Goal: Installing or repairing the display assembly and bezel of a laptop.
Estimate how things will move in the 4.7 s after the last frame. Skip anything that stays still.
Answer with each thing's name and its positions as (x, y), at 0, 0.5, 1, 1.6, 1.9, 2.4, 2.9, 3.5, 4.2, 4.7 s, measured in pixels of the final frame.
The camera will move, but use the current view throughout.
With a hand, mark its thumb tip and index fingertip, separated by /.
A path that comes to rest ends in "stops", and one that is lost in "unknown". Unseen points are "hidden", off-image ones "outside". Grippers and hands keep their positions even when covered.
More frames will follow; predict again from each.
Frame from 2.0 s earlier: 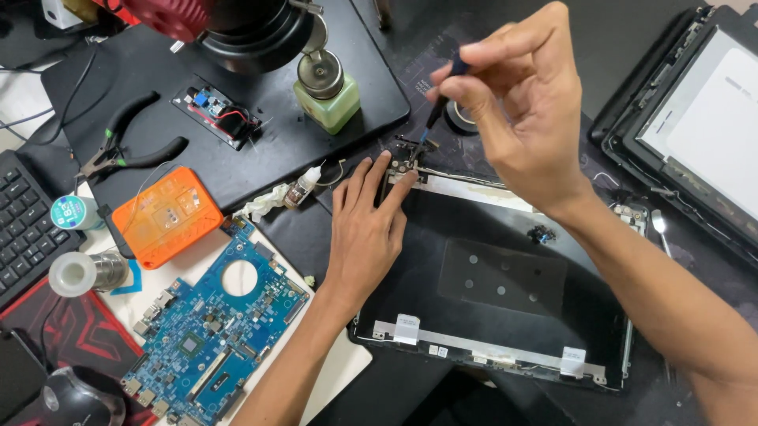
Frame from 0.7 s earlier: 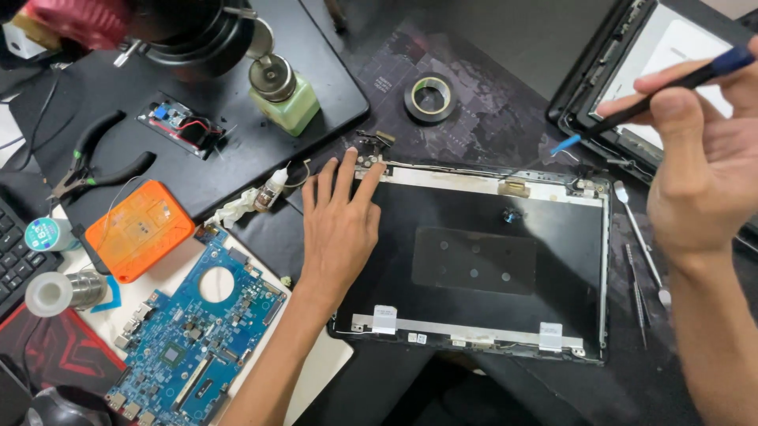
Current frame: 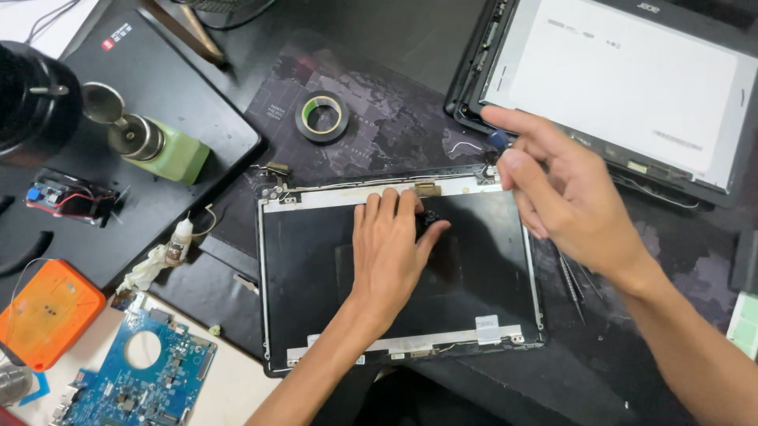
black and blue precision screwdriver: (521, 178) (509, 215) (512, 223) (508, 228) (511, 229) (514, 223) (622, 161) (601, 170) (582, 107) (587, 105)
small blue magnet with screws: (428, 219) (428, 215) (436, 230) (439, 227) (442, 229) (446, 230) (427, 217) (424, 213) (415, 208) hidden
left hand: (446, 228)/(418, 213) (425, 230)/(430, 203) (439, 247)/(444, 219) (442, 252)/(446, 216) (443, 251)/(449, 216) (433, 238)/(447, 215) (421, 229)/(429, 205) (420, 223)/(424, 208) (410, 221)/(413, 205) (439, 208)/(443, 197)
right hand: (509, 163)/(486, 118) (461, 218)/(453, 215) (462, 234)/(458, 223) (462, 238)/(467, 215) (467, 243)/(466, 218) (472, 234)/(474, 223) (572, 137)/(547, 154) (576, 133)/(536, 147) (588, 94)/(621, 61) (590, 95)/(618, 67)

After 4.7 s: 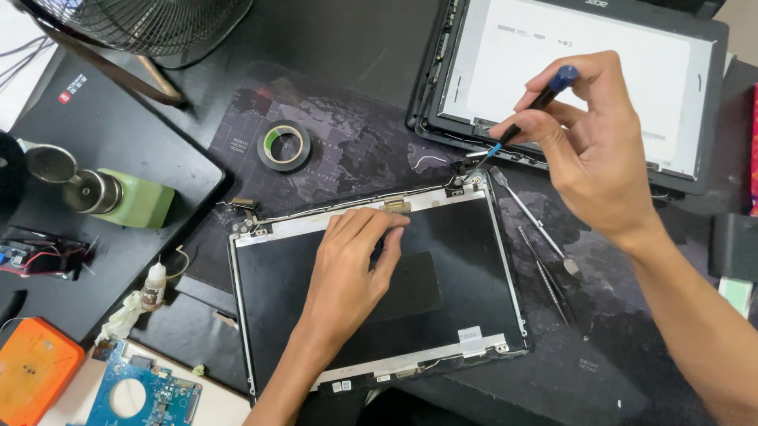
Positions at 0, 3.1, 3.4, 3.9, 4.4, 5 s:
black and blue precision screwdriver: (521, 123) (503, 131) (521, 145) (519, 155) (534, 140) (546, 132)
left hand: (396, 234)/(399, 223) outside (419, 354)/(468, 333) (387, 247)/(397, 225) (400, 266)/(392, 226) (394, 261)/(388, 235)
right hand: (522, 113)/(545, 83) (523, 118)/(564, 85) (517, 158)/(579, 106) (530, 160)/(591, 121) (539, 145)/(604, 105) (533, 149)/(601, 91)

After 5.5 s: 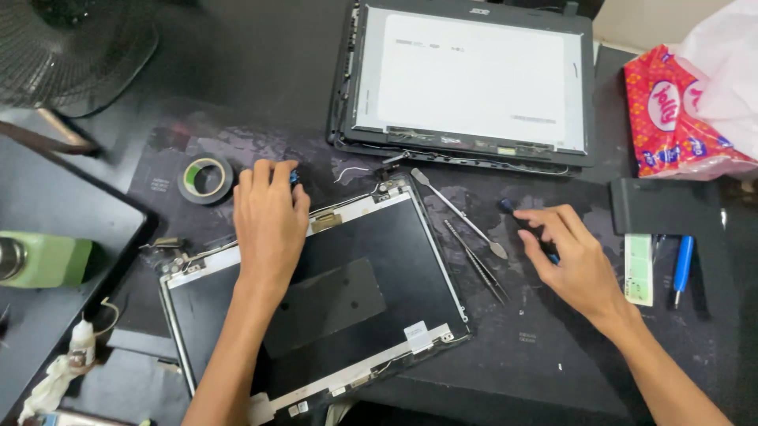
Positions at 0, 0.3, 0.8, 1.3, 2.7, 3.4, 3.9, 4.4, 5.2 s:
laptop LCD panel: (470, 83) (470, 83) (470, 83) (468, 94) (347, 352) (331, 314) (331, 310) (330, 309) (336, 304)
left hand: (299, 189)/(292, 166) (324, 181)/(311, 148) (402, 125)/(399, 102) (349, 107)/(358, 98) outside/(194, 392) (189, 395)/(169, 355) (206, 386)/(179, 343) (212, 387)/(190, 348) (213, 409)/(195, 362)
right hand: (523, 237)/(521, 213) (546, 214)/(545, 198) (631, 150)/(627, 123) (613, 135)/(597, 122) (469, 294)/(451, 261) (430, 300)/(421, 246) (428, 289)/(422, 235) stops

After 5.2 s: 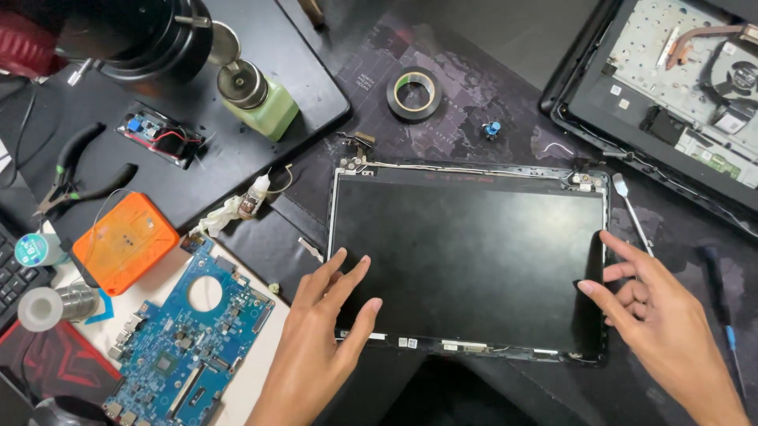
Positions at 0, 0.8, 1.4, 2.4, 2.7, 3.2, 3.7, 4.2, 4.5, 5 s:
laptop lid back cover with hinges: (468, 260) (468, 260) (468, 260) (468, 260) (468, 260) (468, 260) (468, 260) (455, 265) (442, 305) (436, 307)
laptop LCD panel: (468, 263) (463, 259) (462, 258) (463, 265) (465, 264) (458, 258) (451, 258) (449, 265) (439, 305) (436, 308)
left hand: (375, 305)/(363, 255) (464, 257)/(476, 194) (463, 256)/(481, 206) (313, 273)/(327, 239) (313, 276)/(329, 240) (318, 281)/(335, 240) (317, 282)/(334, 237) (321, 272)/(315, 229) (323, 284)/(334, 269) (319, 326)/(329, 309)
right hand: (588, 294)/(605, 238) (525, 318)/(541, 244) (520, 320)/(537, 251) (581, 290)/(604, 241) (580, 288)/(599, 242) (582, 282)/(596, 237) (587, 277)/(601, 232) (595, 285)/(611, 239) (588, 291)/(591, 240) (494, 145)/(504, 104)

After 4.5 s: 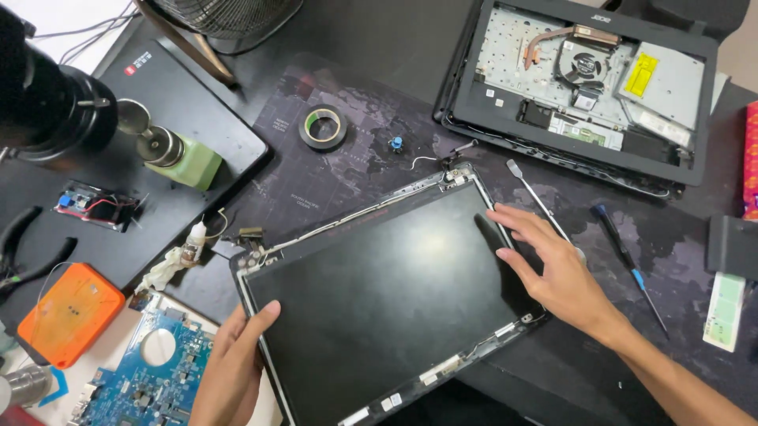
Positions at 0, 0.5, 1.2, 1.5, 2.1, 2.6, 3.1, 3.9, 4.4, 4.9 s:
small blue magnet with screws: (397, 144) (397, 144) (395, 39) (439, 99) (517, 206) stops
laptop lid back cover with hinges: (388, 302) (392, 308) (388, 280) (368, 256) (368, 246) (382, 241) stops
laptop LCD panel: (388, 303) (393, 310) (392, 282) (374, 256) (373, 246) (385, 242) stops
black Acer screen bezel: (586, 85) (586, 85) (586, 85) (586, 85) (586, 85) (586, 85) (620, 68) (435, 272) (398, 252) (387, 256)
roll of black tape: (322, 127) (322, 127) (322, 127) (291, 118) (284, 112) stops
left hand: (271, 305)/(283, 291) (278, 348)/(290, 333) (294, 343)/(302, 330) (308, 340)/(313, 323) (320, 364)/(316, 342) (427, 309)/(420, 253) (464, 275)/(480, 242) (205, 342)/(264, 320) (266, 367)/(266, 321) (256, 345)/(243, 307)
right hand: (498, 255)/(489, 212) (387, 149)/(387, 115) (394, 25)/(380, 21) (444, 126)/(441, 126) (511, 216)/(516, 190) (584, 148)/(598, 112) (621, 131)/(624, 103) (525, 340)/(494, 338) (496, 292)/(464, 297) (478, 281)/(451, 281)

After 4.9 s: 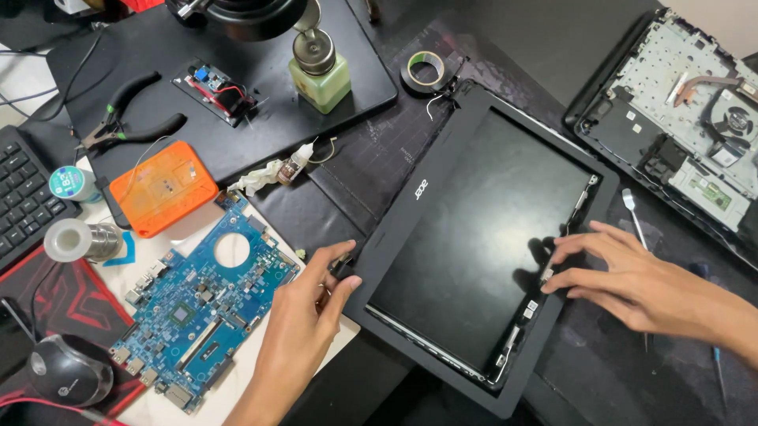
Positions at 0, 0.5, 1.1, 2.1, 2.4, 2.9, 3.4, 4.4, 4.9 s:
black Acer screen bezel: (477, 246) (471, 235) (472, 232) (475, 225) (470, 228) (475, 220) (473, 224) (478, 230) (479, 242)
left hand: (356, 283)/(352, 243) (359, 269)/(334, 254) (359, 276)/(344, 255) (369, 310)/(358, 289) (368, 307)/(355, 295) (350, 276)/(336, 237) (345, 241)/(347, 234) (373, 243)/(360, 215) (410, 214)/(383, 189)
right hand: (577, 302)/(550, 292) (519, 167)/(511, 138) (501, 102)/(474, 84) (478, 115)/(462, 82) (453, 106)/(451, 85) (370, 290)/(367, 260) (360, 282)/(362, 257) (454, 165)/(449, 144) (485, 128)/(498, 101)

